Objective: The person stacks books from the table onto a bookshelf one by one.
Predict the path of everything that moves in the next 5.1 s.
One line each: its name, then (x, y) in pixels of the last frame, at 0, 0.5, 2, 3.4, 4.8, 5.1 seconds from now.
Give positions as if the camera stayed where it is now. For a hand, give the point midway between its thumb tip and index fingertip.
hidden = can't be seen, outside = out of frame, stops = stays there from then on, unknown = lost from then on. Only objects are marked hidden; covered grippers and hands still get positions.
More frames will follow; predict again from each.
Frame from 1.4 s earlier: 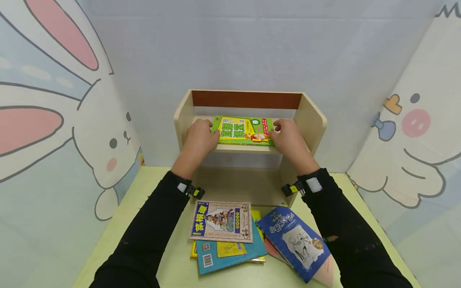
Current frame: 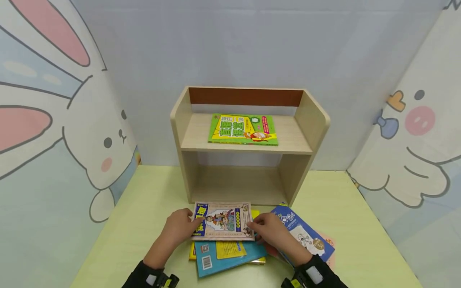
beige illustrated book with blue title strip: (223, 221) (226, 218) (238, 181) (242, 185) stops
left hand: (201, 218) (204, 215) (220, 180) (226, 184) (197, 227) (201, 235)
right hand: (252, 225) (257, 222) (267, 183) (269, 186) (266, 222) (262, 227)

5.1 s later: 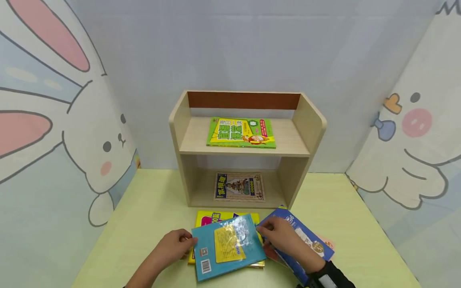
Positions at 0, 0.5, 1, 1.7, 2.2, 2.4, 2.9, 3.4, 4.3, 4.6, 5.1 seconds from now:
teal book with yellow label: (228, 246) (224, 242) (223, 242) (226, 224) (232, 206) (235, 198) (239, 180) (240, 174) (239, 176) (239, 181) (239, 185)
left hand: (200, 239) (200, 232) (197, 232) (201, 214) (209, 198) (210, 190) (213, 175) (216, 169) (220, 173) (221, 176) (224, 179)
right hand: (261, 229) (256, 236) (256, 236) (261, 223) (266, 207) (269, 198) (273, 181) (273, 172) (268, 177) (267, 183) (264, 185)

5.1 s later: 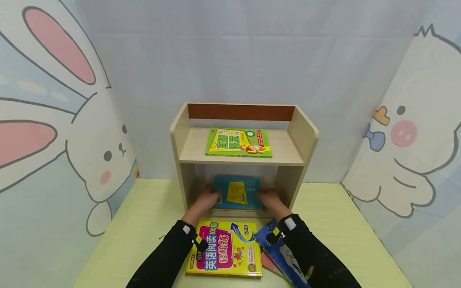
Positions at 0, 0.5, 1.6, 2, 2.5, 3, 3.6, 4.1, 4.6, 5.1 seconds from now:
dark blue book with white sketch: (285, 255) (285, 255) (285, 255) (285, 255) (287, 250) (283, 248) (267, 235) (244, 208) (239, 196) (240, 185)
left hand: (222, 187) (222, 189) (231, 205) (244, 223) (257, 230) (259, 234) (247, 222) (224, 208) (220, 196) (219, 187)
right hand: (262, 194) (262, 193) (264, 206) (290, 226) (289, 232) (283, 224) (279, 215) (279, 209) (272, 200) (270, 186)

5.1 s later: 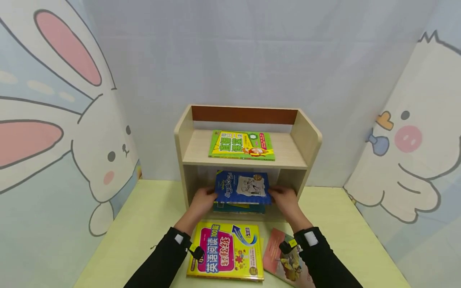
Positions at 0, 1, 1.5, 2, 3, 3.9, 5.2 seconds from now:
dark blue book with white sketch: (243, 187) (240, 193) (240, 195) (240, 196) (239, 197) (239, 193) (239, 193)
yellow book with pink title panel: (227, 250) (227, 250) (227, 250) (227, 250) (227, 250) (227, 249) (235, 226)
left hand: (221, 189) (221, 193) (221, 197) (221, 199) (220, 201) (204, 245) (202, 219)
right hand: (272, 189) (268, 192) (266, 194) (264, 198) (265, 202) (264, 246) (276, 225)

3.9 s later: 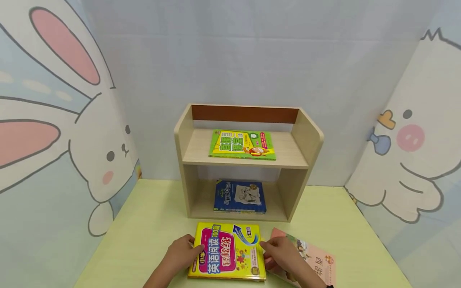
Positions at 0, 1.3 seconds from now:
yellow book with pink title panel: (228, 250) (236, 227)
left hand: (204, 246) (203, 219)
right hand: (265, 246) (277, 226)

